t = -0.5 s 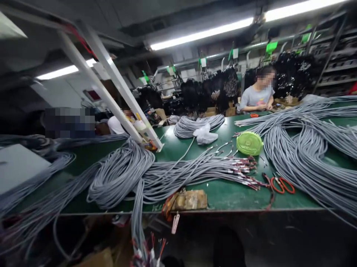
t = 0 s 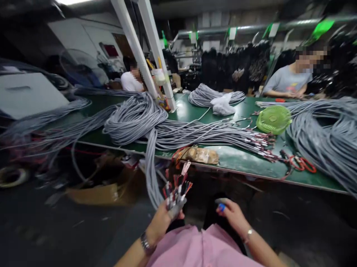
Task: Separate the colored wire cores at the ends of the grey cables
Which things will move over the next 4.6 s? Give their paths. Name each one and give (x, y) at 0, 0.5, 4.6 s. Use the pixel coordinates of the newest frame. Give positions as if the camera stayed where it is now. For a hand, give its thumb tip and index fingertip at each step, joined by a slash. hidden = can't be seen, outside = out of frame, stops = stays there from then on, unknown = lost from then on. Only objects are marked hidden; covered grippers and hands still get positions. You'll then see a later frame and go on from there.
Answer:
bunch of grey cables with colored wire ends: (172, 202) (173, 195) (128, 204)
left hand: (184, 200)/(182, 205) (185, 203)/(186, 198) (143, 212)/(143, 211)
right hand: (220, 201)/(217, 199) (185, 190)/(188, 190) unknown

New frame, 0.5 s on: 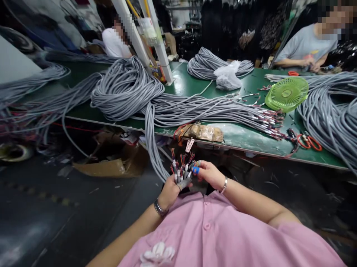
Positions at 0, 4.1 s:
bunch of grey cables with colored wire ends: (180, 175) (134, 184)
left hand: (192, 181)/(192, 177) (152, 192)/(151, 190)

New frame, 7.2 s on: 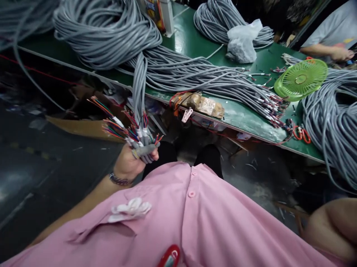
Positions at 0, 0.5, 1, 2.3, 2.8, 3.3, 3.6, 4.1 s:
bunch of grey cables with colored wire ends: (141, 138) (153, 141) (155, 143) (177, 150) (175, 148) (152, 122) (149, 111) (158, 121)
left hand: (155, 147)/(156, 146) (168, 146)/(168, 146) (172, 149)/(171, 151) (188, 159)/(191, 147) (139, 107)/(147, 108) (148, 109)/(146, 106) (151, 109)/(149, 111) (166, 152)/(168, 139)

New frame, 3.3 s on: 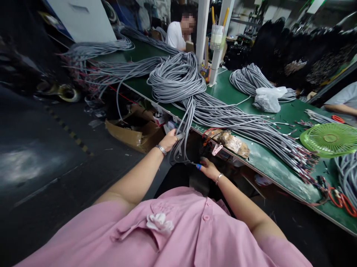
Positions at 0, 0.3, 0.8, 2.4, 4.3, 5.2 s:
bunch of grey cables with colored wire ends: (181, 146) (184, 137) (190, 148) (192, 168) (161, 174) (184, 177)
left hand: (184, 136)/(182, 133) (187, 137)/(183, 137) (193, 180)/(197, 168) (186, 173)/(190, 170) (151, 156)/(152, 160) (197, 204)/(200, 201)
right hand: (198, 167)/(201, 159) (179, 148)/(181, 142) (190, 155)/(180, 160) (192, 199)/(195, 192) (210, 227)/(204, 216) (194, 191)/(192, 178)

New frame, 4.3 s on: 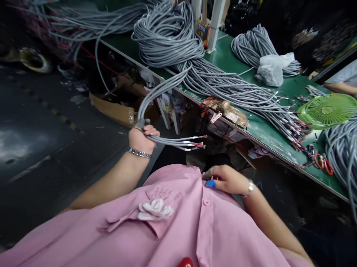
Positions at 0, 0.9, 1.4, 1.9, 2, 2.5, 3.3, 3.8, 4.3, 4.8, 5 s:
bunch of grey cables with colored wire ends: (159, 139) (183, 140) (185, 140) (194, 134) (195, 135) (190, 130) (189, 130) (195, 123) (200, 121) stops
left hand: (146, 121)/(147, 125) (197, 165)/(199, 162) (194, 140)/(194, 148) (204, 139)/(201, 144) (206, 139)/(201, 142) (200, 132)/(197, 138) (199, 133)/(197, 138) (206, 127)/(202, 131) (212, 126)/(207, 130) stops
right hand: (209, 180)/(203, 173) (194, 149)/(191, 140) (200, 141)/(198, 137) (205, 135)/(204, 137) (207, 133)/(206, 135) (204, 131)/(203, 132) (204, 130)/(203, 133) (225, 119)/(214, 123) (222, 112)/(214, 116) (223, 112)/(214, 116) (225, 113)/(213, 116)

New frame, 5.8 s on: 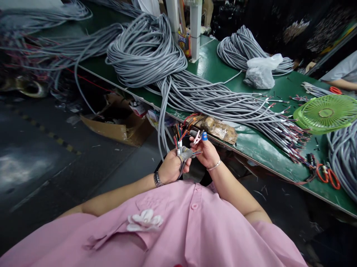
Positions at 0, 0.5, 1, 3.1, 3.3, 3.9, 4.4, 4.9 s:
bunch of grey cables with colored wire ends: (179, 148) (180, 147) (181, 147) (177, 158) (177, 160) (176, 150) (179, 147) (180, 149)
left hand: (193, 152)/(190, 155) (193, 151)/(190, 154) (193, 151)/(190, 154) (192, 160)/(190, 163) (192, 162)/(191, 164) (190, 152)/(190, 155) stops

